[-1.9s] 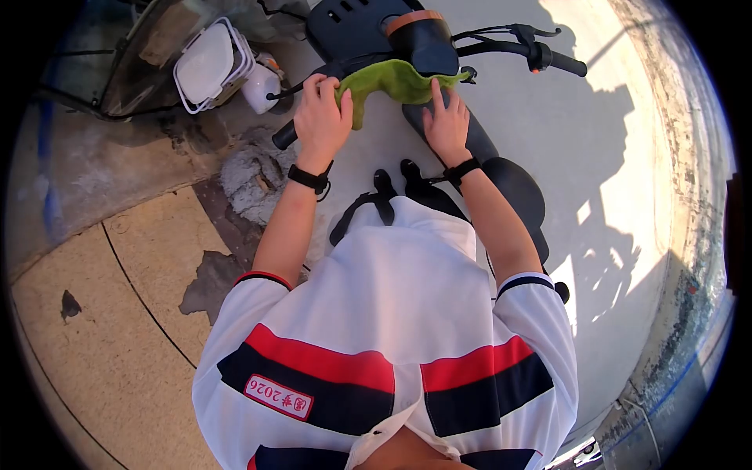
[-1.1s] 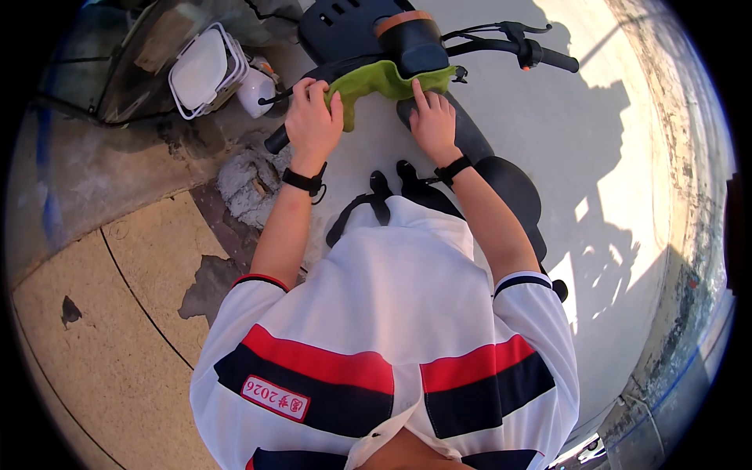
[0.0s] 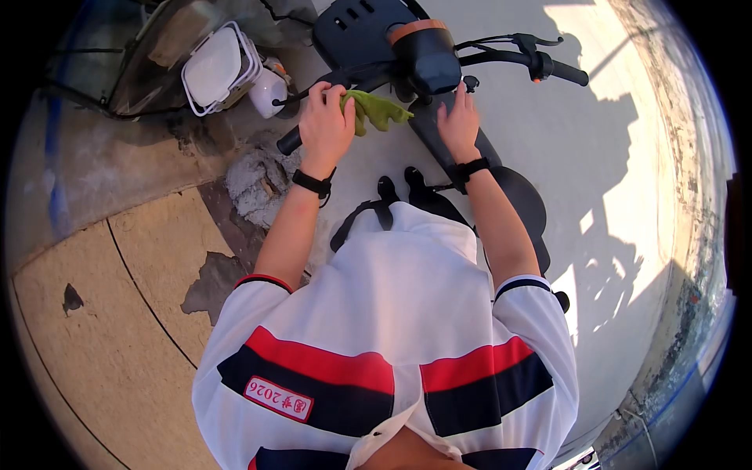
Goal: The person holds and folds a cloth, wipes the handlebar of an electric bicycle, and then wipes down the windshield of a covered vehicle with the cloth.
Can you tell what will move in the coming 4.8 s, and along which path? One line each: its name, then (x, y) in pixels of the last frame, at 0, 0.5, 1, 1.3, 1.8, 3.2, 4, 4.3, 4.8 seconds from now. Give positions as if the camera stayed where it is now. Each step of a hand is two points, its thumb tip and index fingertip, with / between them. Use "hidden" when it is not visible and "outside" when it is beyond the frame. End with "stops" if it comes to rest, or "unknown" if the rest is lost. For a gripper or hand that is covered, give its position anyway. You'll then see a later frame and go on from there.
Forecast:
green cloth: (375, 109) (378, 113) (372, 111) (350, 114) (355, 111) (407, 230) (539, 358) (543, 388) (575, 375)
left hand: (352, 102)/(343, 91) (363, 104)/(362, 97) (319, 103)/(314, 98) (279, 109)/(273, 105) (275, 134)/(270, 129) (335, 235)/(334, 229) (522, 351)/(528, 352) (548, 379)/(552, 380) (575, 367)/(577, 368)
right hand: (443, 106)/(461, 82) (412, 126)/(414, 102) (437, 121)/(449, 108) (420, 122)/(433, 106) (440, 82)/(437, 72) (487, 217)/(488, 209) (550, 368)/(554, 365) (544, 397)/(547, 394) (577, 384)/(579, 381)

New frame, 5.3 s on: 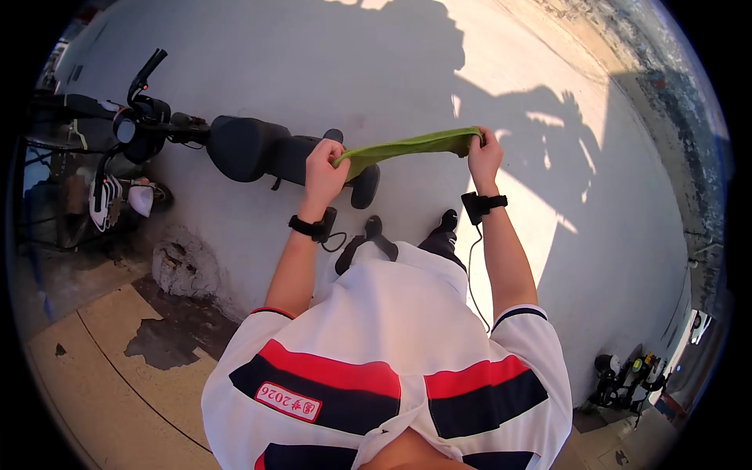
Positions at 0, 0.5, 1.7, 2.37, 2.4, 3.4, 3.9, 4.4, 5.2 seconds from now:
green cloth: (409, 146) (424, 90) outside (200, 20) (199, 21) (149, 58) (154, 59) (153, 53) (142, 55)
left hand: (345, 156)/(337, 155) (383, 120)/(378, 121) (255, 29)/(252, 30) (183, 50)/(180, 53) (181, 51)/(178, 55) (170, 54)/(147, 63) (170, 50)/(159, 53) (163, 47)/(146, 59) (149, 48)/(140, 56)
right hand: (476, 134)/(474, 128) (461, 62)/(456, 58) outside outside outside/(202, 1) (147, 56)/(136, 60) (155, 58)/(141, 67) (151, 51)/(148, 55) (135, 60)/(133, 63)

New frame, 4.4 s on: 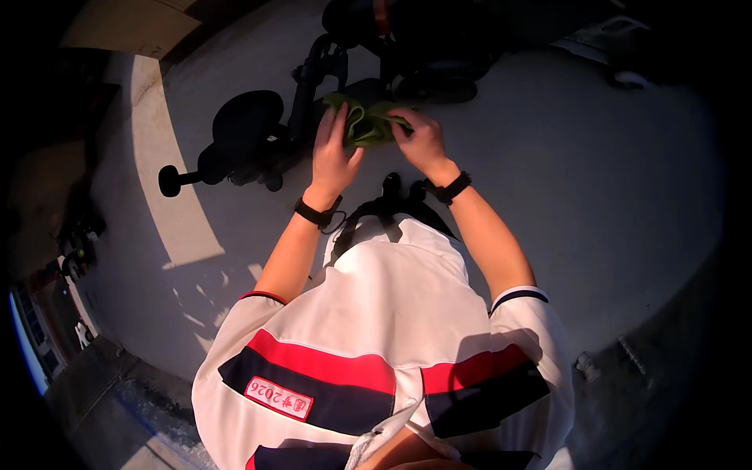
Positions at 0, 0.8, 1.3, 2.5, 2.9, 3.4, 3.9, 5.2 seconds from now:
green cloth: (368, 122) (409, 104) (446, 120) (482, 30) outside outside outside hidden
left hand: (358, 145)/(344, 105) (400, 124)/(381, 98) (394, 139)/(387, 132) (437, 34)/(433, 30) (474, 5)/(469, 7) outside outside unknown
right hand: (394, 123)/(391, 112) (465, 91)/(460, 83) (492, 96)/(488, 89) (521, 16)/(517, 14) outside outside unknown

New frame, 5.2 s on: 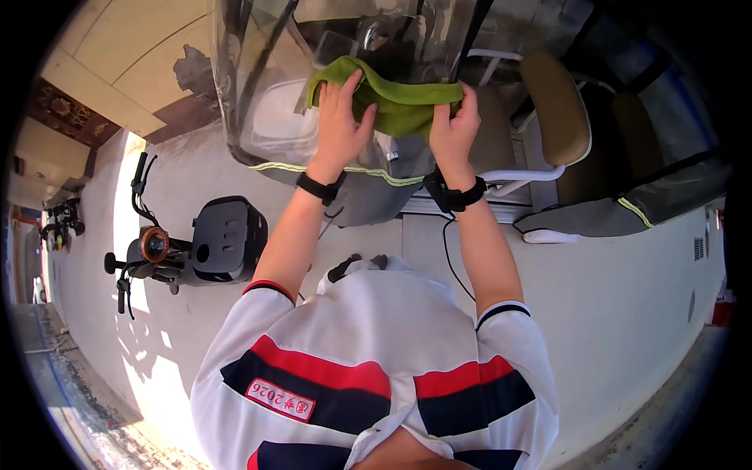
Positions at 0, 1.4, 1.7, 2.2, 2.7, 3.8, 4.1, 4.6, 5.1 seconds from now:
green cloth: (385, 100) (381, 147) (381, 158) (381, 166) (386, 173) (381, 51) (372, 50) (388, 77) (398, 128)
left hand: (375, 107)/(360, 71) (369, 159)/(367, 122) (367, 171)/(369, 133) (369, 182)/(371, 143) (376, 184)/(374, 150) (318, 88)/(281, 45) (322, 79)/(285, 37) (376, 89)/(354, 42) (395, 149)/(400, 115)
right hand: (438, 94)/(449, 80) (425, 162)/(432, 157) (422, 173)/(426, 167) (420, 182)/(423, 174) (424, 184)/(430, 175) (451, 48)/(500, 33) (446, 34)/(492, 26) (438, 71)/(445, 64) (427, 131)/(430, 125)

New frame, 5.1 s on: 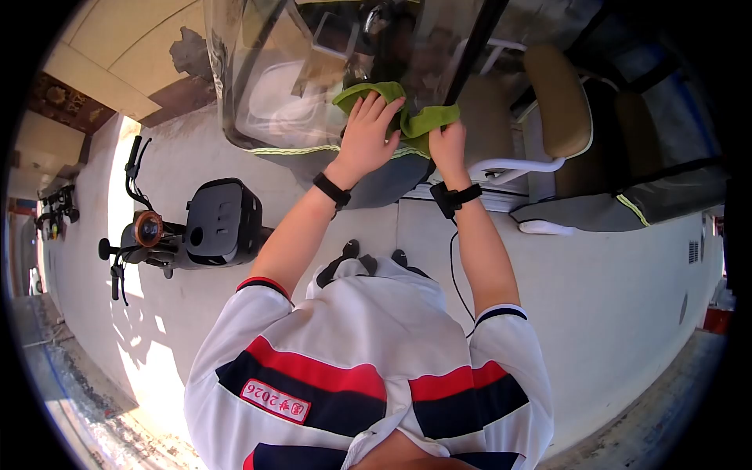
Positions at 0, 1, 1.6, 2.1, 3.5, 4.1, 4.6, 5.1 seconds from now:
green cloth: (399, 112) (357, 97) (278, 57) (256, 56) (263, 116) (300, 80) (276, 102) (300, 79)
left hand: (396, 132)/(403, 98) (310, 99)/(268, 62) (250, 75)/(210, 53) (244, 95)/(221, 71) (240, 132)/(215, 112) (255, 91)/(217, 68) (246, 104)/(213, 79) (248, 103)/(213, 83)
right hand: (429, 116)/(432, 110) (430, 112)/(447, 93) (292, 34)/outside (235, 70)/(250, 34) (281, 119)/(290, 89) (343, 86)/(373, 52) (307, 99)/(310, 68) (346, 88)/(370, 55)

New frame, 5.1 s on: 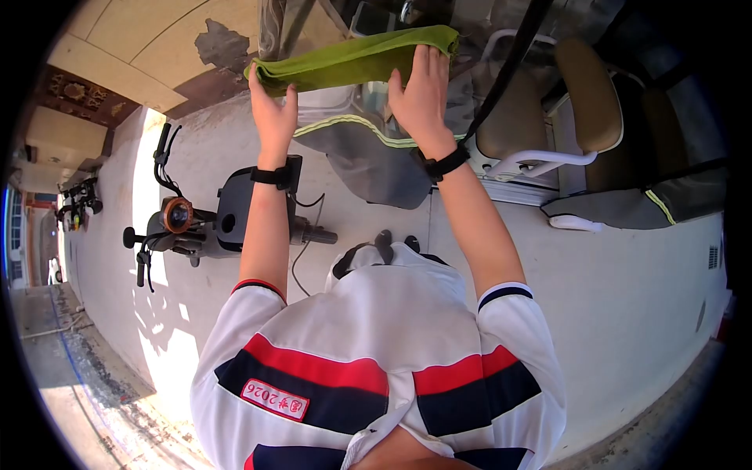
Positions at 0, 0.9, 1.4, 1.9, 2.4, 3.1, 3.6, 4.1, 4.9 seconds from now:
green cloth: (349, 61) (335, 94) (327, 107) (325, 111) (324, 111) (327, 106) (326, 106) (328, 107) (324, 116)
left hand: (293, 84)/(256, 63) (288, 96)/(258, 77) (287, 101)/(262, 82) (282, 99)/(262, 83) (281, 100)/(261, 83) (294, 98)/(263, 83) (296, 98)/(264, 82) (292, 100)/(264, 83) (292, 103)/(264, 86)
right hand: (396, 72)/(420, 40) (388, 105)/(401, 86) (383, 121)/(391, 111) (382, 138)/(387, 130) (381, 129)/(390, 119) (382, 120)/(394, 107) (382, 120)/(393, 111) (385, 122)/(393, 115) (385, 141)/(386, 125)

